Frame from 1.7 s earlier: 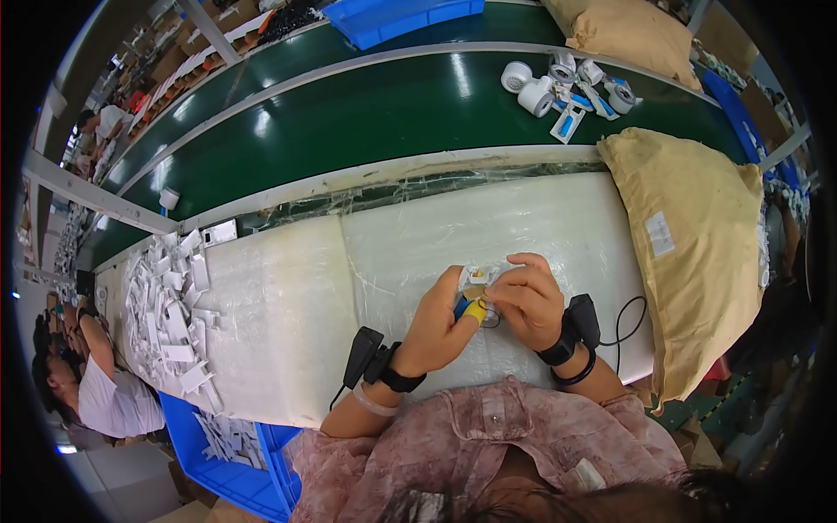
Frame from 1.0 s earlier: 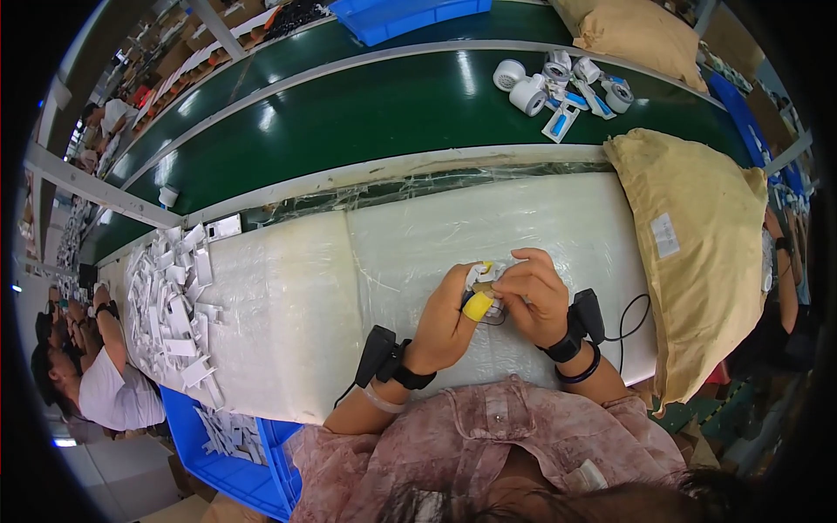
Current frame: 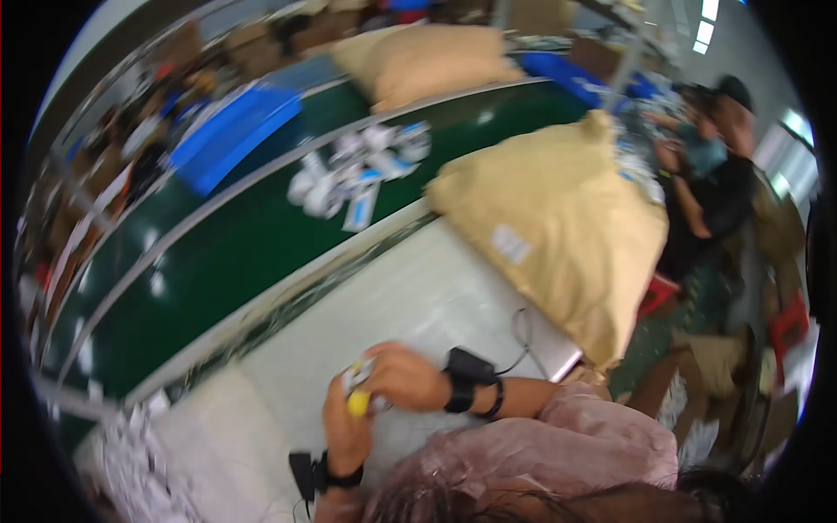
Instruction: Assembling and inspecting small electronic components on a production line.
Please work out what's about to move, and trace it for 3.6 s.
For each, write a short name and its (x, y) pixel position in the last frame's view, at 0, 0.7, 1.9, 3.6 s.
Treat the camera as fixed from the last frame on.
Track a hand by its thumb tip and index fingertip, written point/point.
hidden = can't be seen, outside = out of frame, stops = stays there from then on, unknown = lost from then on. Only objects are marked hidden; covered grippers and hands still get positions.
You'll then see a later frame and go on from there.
white mini fan assembly with blue battery: (361, 386) (401, 389) (137, 363) (137, 363)
white mini fan assembly with blue battery: (343, 205) (343, 205) (343, 205) (330, 387)
left hand: (358, 388)/(360, 372) (352, 386)/(359, 373) (272, 265)/(270, 252) (360, 389)/(346, 366)
right hand: (374, 391)/(369, 389) (371, 394)/(375, 387) (367, 379)/(361, 372) (386, 378)/(380, 371)

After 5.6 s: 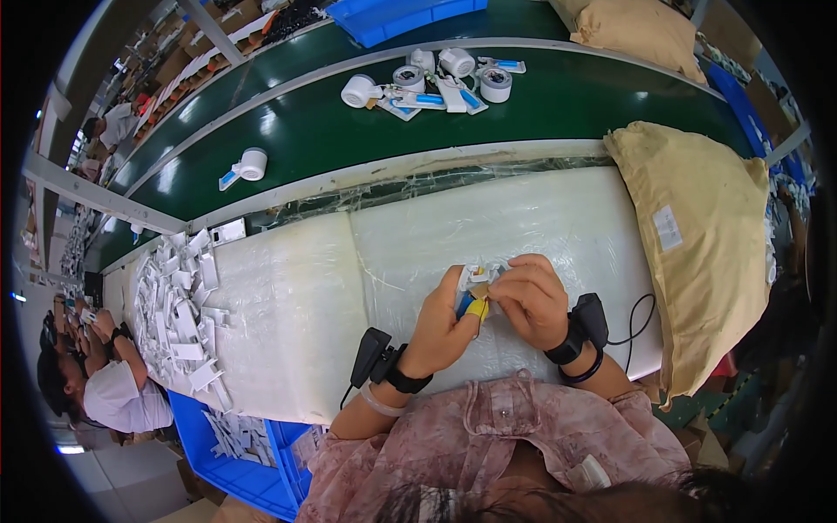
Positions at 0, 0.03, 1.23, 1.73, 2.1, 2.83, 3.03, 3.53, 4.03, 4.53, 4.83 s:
white mini fan assembly with blue battery: (476, 290) (476, 290) (480, 292) (477, 275) (539, 116) (503, 76) stops
white mini fan assembly with blue battery: (373, 97) (373, 97) (373, 97) (373, 97) (373, 97) (313, 98) (345, 83) (374, 216) (391, 363) (378, 368) (382, 390)
white mini fan assembly with blue battery: hidden hidden hidden hidden hidden hidden hidden (459, 192) (482, 192) stops
white mini fan assembly with blue battery: hidden hidden hidden hidden hidden hidden hidden (492, 193) (517, 219) stops
white mini fan assembly with blue battery: (496, 81) (496, 81) (496, 81) (496, 81) (496, 81) (420, 88) (420, 100) (501, 263) (544, 288) stops
left hand: (466, 310)/(479, 277) (466, 311)/(479, 277) (478, 294)/(482, 272) (445, 251)/(452, 231) (376, 145)/(376, 132) (361, 98)/(343, 96) (380, 96)/(374, 87) (386, 207)/(398, 199) (395, 311)/(403, 299) (375, 348)/(392, 323) (395, 338)/(387, 290)
right hand: (497, 295)/(497, 289) (496, 294)/(497, 288) (497, 297)/(495, 292) (495, 250)/(495, 248) (557, 129)/(562, 119) (420, 76)/(433, 73) (399, 92)/(410, 88) (504, 237)/(500, 213) (450, 311)/(435, 269) (425, 339)/(410, 317) (426, 342)/(415, 325)

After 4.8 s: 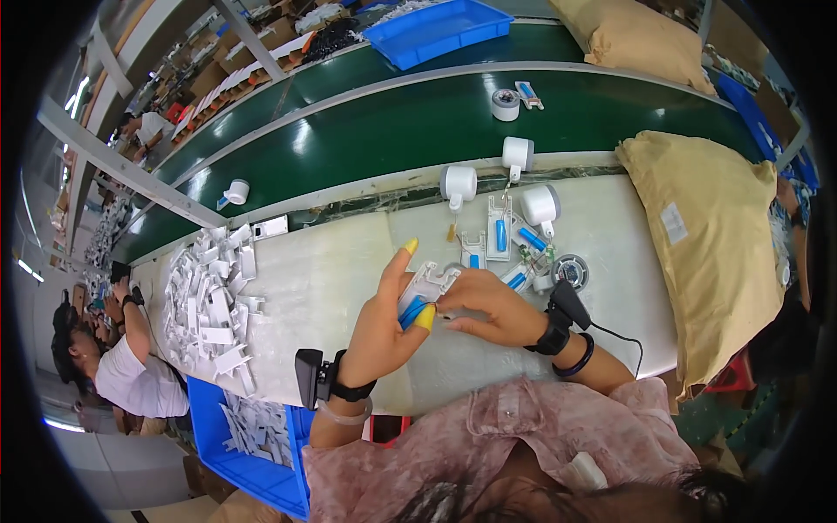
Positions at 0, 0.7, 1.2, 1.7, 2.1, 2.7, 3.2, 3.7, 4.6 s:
white mini fan assembly with blue battery: (424, 295) (437, 288) (440, 274) (443, 279) (441, 278) (437, 275) (428, 275) (430, 276) (311, 146)
left hand: (425, 316)/(422, 268) (452, 292)/(452, 268) (456, 297)/(462, 270) (456, 316)/(469, 279) (464, 320)/(469, 287) (465, 320)/(470, 287) (473, 312)/(475, 286) (468, 308)/(471, 287) (399, 222)/(392, 217)
right hand: (453, 325)/(444, 307) (483, 295)/(486, 280) (489, 298)/(484, 289) (487, 301)/(485, 293) (488, 302)/(484, 294) (488, 301)/(484, 294) (487, 302)/(485, 294) (486, 303)/(482, 296) (484, 288)/(481, 277)

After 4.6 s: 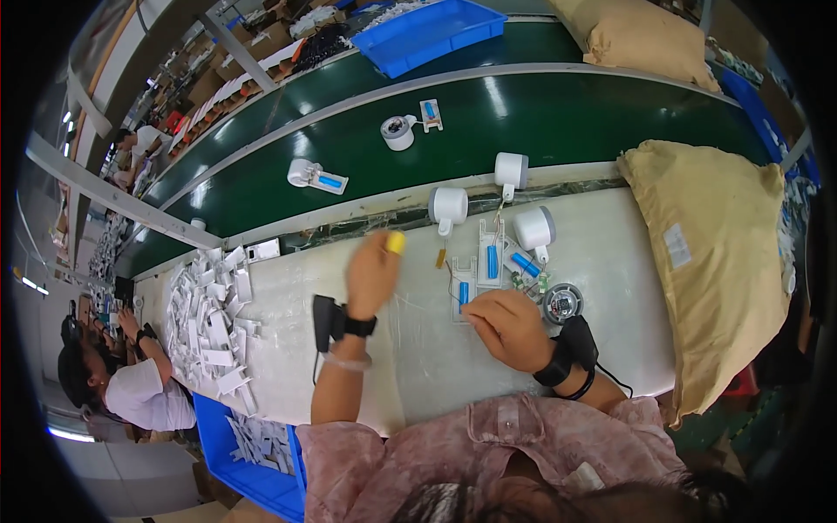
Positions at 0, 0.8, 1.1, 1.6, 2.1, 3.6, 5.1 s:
white mini fan assembly with blue battery: (455, 247) (436, 315) (432, 353) (434, 388) (430, 314) (451, 322) (446, 329)
left hand: (388, 247)/(381, 242) (431, 349)/(440, 310) (419, 390)/(443, 352) (401, 418)/(435, 383) (431, 328)/(426, 293) (454, 330)/(463, 303) (459, 346)/(459, 313)
right hand: (473, 321)/(469, 311) (465, 339)/(450, 299) (469, 362)/(442, 332) (467, 363)/(458, 362) (471, 340)/(460, 329) (480, 325)/(475, 324) (476, 326)/(476, 322)

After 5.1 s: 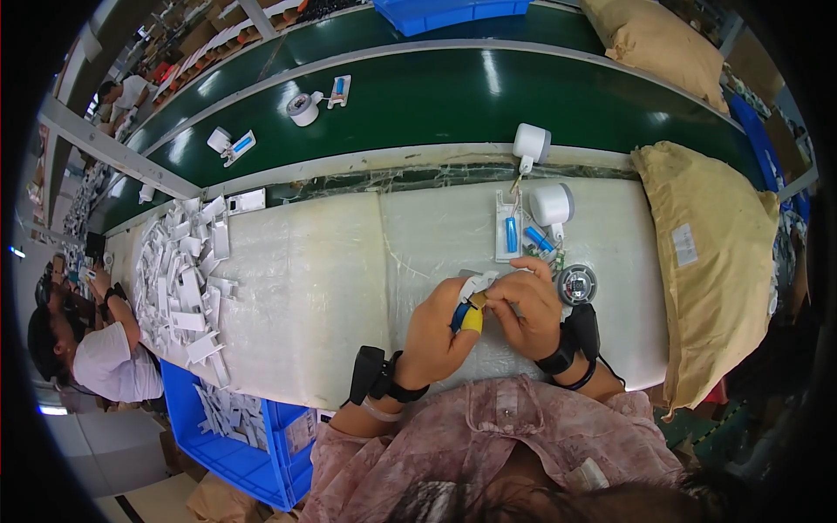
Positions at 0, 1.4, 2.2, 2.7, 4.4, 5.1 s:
white mini fan assembly with blue battery: (473, 298) (498, 288) (387, 83) stops
white mini fan assembly with blue battery: (518, 190) (518, 190) (523, 185) (498, 263) (481, 286) (480, 294)
left hand: (469, 319)/(473, 283) (453, 290)/(467, 280) (506, 227)/(479, 217) (478, 278)/(481, 257) (461, 308)/(476, 278) (477, 313)/(481, 284)
right hand: (490, 299)/(493, 294) (481, 303)/(483, 294) (472, 311)/(475, 303) (501, 284)/(500, 251) (495, 298)/(495, 294) (495, 296)/(496, 293)

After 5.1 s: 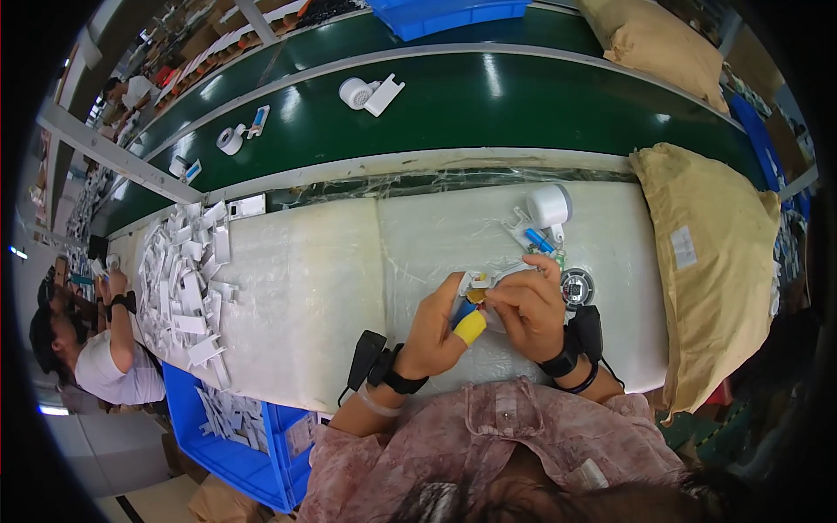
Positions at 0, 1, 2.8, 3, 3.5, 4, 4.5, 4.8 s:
white mini fan assembly with blue battery: (473, 298) (465, 278) (407, 103) stops
white mini fan assembly with blue battery: (545, 218) (545, 218) (468, 277) (461, 270) (475, 274) (487, 279) (489, 285) (490, 286)
left hand: (474, 317)/(478, 287) (450, 266)/(463, 263) (448, 292)/(460, 262) (444, 282)/(448, 248) (474, 275)/(483, 250) (472, 302)/(489, 265) (477, 308)/(491, 271) (479, 315)/(491, 277)
right hand: (492, 300)/(492, 296) (487, 299)/(488, 292) (505, 310)/(497, 293) (495, 334)/(481, 321) (521, 284)/(527, 277) (504, 301)/(507, 296) stops

